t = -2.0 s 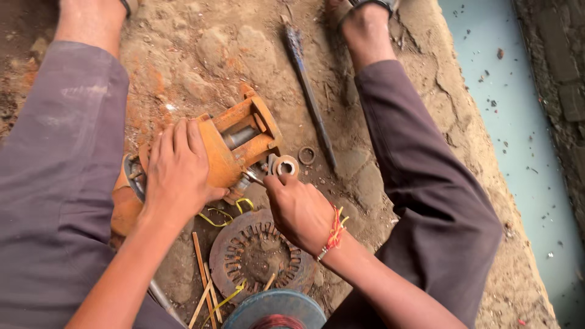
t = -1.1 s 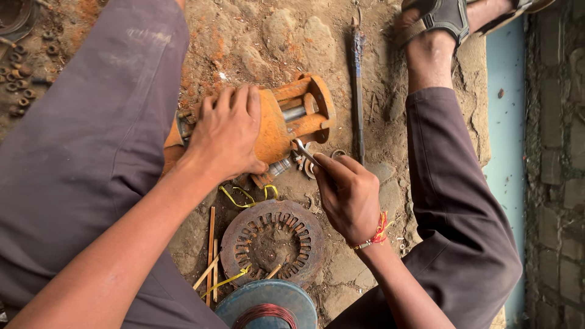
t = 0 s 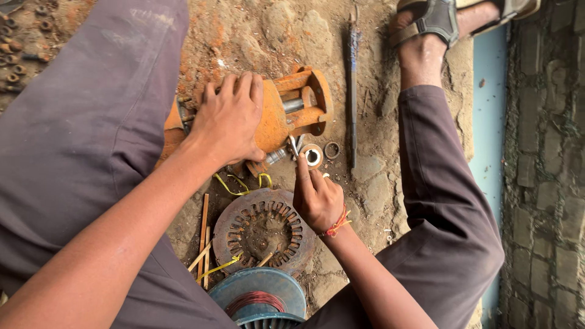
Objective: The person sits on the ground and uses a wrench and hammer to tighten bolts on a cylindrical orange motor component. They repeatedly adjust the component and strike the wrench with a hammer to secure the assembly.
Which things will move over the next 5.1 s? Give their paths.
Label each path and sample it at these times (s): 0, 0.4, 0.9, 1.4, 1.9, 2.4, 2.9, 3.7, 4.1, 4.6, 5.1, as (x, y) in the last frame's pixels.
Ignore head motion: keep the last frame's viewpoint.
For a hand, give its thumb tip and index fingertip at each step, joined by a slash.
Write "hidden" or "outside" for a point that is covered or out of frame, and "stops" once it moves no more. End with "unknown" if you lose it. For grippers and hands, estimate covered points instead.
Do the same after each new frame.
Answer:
orange cylindrical pump component with open bracket: (249, 119) (247, 114) (249, 110) (251, 110) (252, 113) (246, 116) (241, 111) (243, 105) (247, 113) (244, 105) (240, 103)
small silver open-end wrench: (299, 160) (300, 151) (300, 145) (300, 138) (301, 148) (306, 161) (304, 168) (304, 171) (300, 180) (298, 167) (295, 161)
long steel chisel bar with blue paint: (353, 96) (353, 96) (353, 96) (353, 96) (353, 96) (353, 96) (353, 96) (347, 100) (381, 150) (354, 177) (342, 161)
left hand: (260, 163)/(250, 76) (261, 156)/(246, 70) (267, 153)/(252, 64) (264, 150)/(247, 68) (303, 139)/(252, 67) (302, 141)/(266, 66) (301, 159)/(291, 152) (300, 165)/(294, 157) (288, 168)/(292, 169) (281, 147)/(296, 151) (276, 142)/(290, 146)
right hand: (302, 173)/(300, 152) (304, 164)/(300, 141) (305, 161)/(302, 141) (305, 149)/(302, 130) (301, 157)/(302, 137) (232, 237)/(233, 232) (155, 235)/(156, 232) (339, 115)/(353, 115) (357, 179)/(359, 200) (365, 190)/(377, 184) (348, 173)/(350, 173)

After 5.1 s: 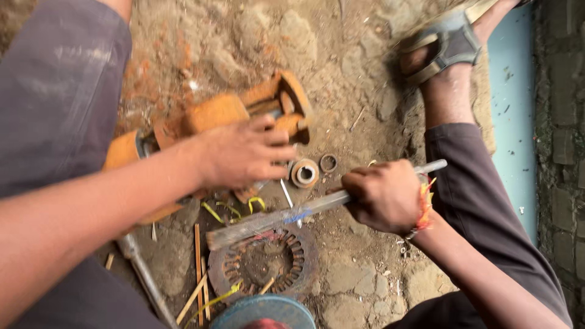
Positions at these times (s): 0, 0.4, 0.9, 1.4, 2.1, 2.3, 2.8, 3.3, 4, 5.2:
small silver open-end wrench: (283, 187) (283, 187) (286, 183) (286, 188) (289, 190) (288, 183) (282, 172) (277, 161) (274, 149) (278, 142)
long steel chisel bar with blue paint: (324, 203) (322, 212) (337, 204) (342, 187) (353, 197) (344, 220) (331, 203) (329, 180) (307, 198) (302, 200)
left hand: (260, 167)/(277, 171) (258, 174)/(273, 173) (261, 152)/(276, 161) (263, 174)/(281, 169) (259, 164)/(269, 168) (260, 156)/(274, 159) (254, 149)/(270, 152) (255, 150)/(271, 147) (266, 138)/(225, 58) (253, 155)/(219, 61)
right hand: (348, 197)/(350, 196) (354, 195)/(350, 190) (354, 204)/(357, 195) (356, 184)/(362, 176) (345, 202)/(361, 190) (346, 179)/(378, 180) (357, 195)/(349, 184) (336, 180)/(348, 179) (306, 201)/(319, 190) (285, 171)/(291, 176)

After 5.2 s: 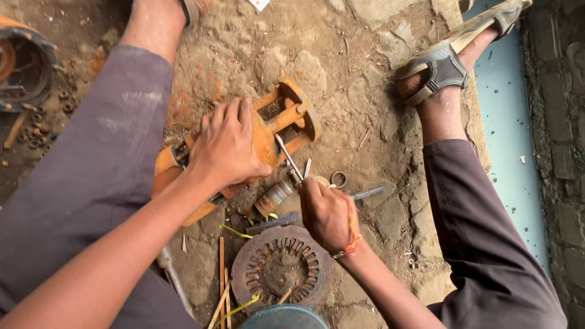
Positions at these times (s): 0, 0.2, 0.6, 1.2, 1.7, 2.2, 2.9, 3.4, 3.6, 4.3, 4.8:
orange cylindrical pump component with open bracket: (238, 149) (237, 149) (237, 150) (239, 147) (239, 147) (235, 146) (236, 142) (234, 140) (233, 139) (231, 109) (231, 118)
small silver open-end wrench: (291, 161) (290, 159) (290, 160) (295, 158) (295, 161) (329, 153) (316, 113) (294, 122) (292, 126) hidden hidden
left hand: (269, 172)/(242, 95) (270, 174)/(241, 94) (270, 175)/(241, 96) (273, 169)/(244, 91) (274, 175)/(244, 94) (271, 171)/(244, 92) (275, 170)/(242, 88) (275, 168)/(241, 87) (276, 169)/(242, 87) (225, 45)/outside (256, 99)/outside
right hand: (297, 186)/(302, 190) (303, 185)/(306, 189) (299, 181)/(306, 181) (317, 185)/(315, 185) (316, 187)/(315, 183) (354, 182)/(347, 180) (314, 132)/(311, 131) (301, 121)/(309, 125) (300, 124)/(307, 129) (251, 108)/(243, 103) (296, 117)/(286, 110)

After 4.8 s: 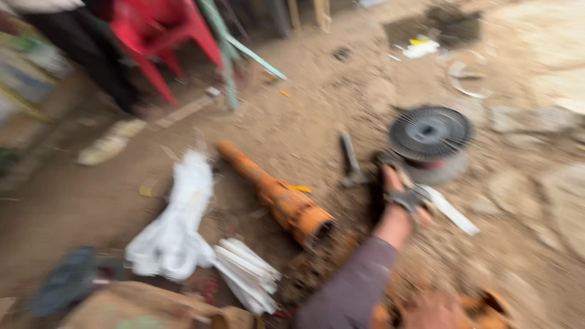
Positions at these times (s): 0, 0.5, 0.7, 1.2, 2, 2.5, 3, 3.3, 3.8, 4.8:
orange cylindrical pump component with open bracket: (439, 316) outside outside outside outside outside stops
left hand: (464, 310)/(430, 234) outside/(445, 295) outside/(446, 294) outside/(448, 291) outside/(449, 294) outside/(449, 292) outside/(449, 292) outside/(448, 292) stops

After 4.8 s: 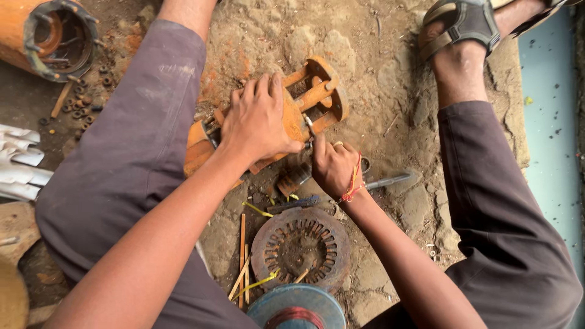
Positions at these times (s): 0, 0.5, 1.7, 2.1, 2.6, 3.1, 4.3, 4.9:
small silver open-end wrench: (314, 133) (333, 142) (329, 200) stops
right hand: (322, 150)/(324, 132) (342, 153)/(345, 158) (334, 179)/(338, 183) (307, 115)/(307, 117) (303, 114)/(305, 122) stops

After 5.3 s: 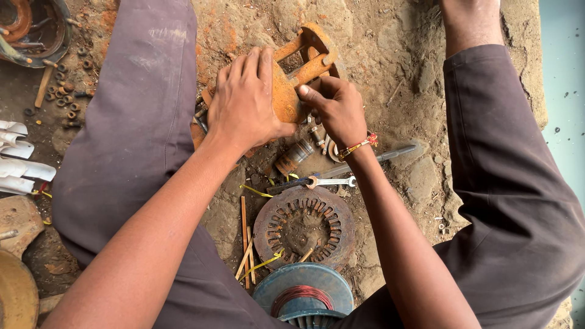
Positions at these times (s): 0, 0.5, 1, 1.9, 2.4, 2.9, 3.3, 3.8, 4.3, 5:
orange cylindrical pump component with open bracket: (259, 99) (261, 98) (261, 98) (261, 97) (260, 97) (260, 97) (261, 98) (264, 94) (277, 90) (277, 83)
left hand: (293, 134)/(261, 46) (291, 131)/(261, 44) (292, 133)/(261, 46) (290, 132)/(262, 46) (293, 132)/(262, 44) (291, 133)/(261, 46) (291, 134)/(262, 46) (298, 132)/(264, 45) (303, 129)/(270, 40) (305, 118)/(277, 39)
right hand: (302, 91)/(307, 101) (300, 91)/(302, 98) (304, 91)/(302, 97) (301, 90)/(304, 101) (303, 91)/(303, 98) (303, 93)/(307, 104) (302, 95)/(305, 103) (307, 94)/(306, 97) (317, 83)/(314, 87) (328, 68)/(327, 56)

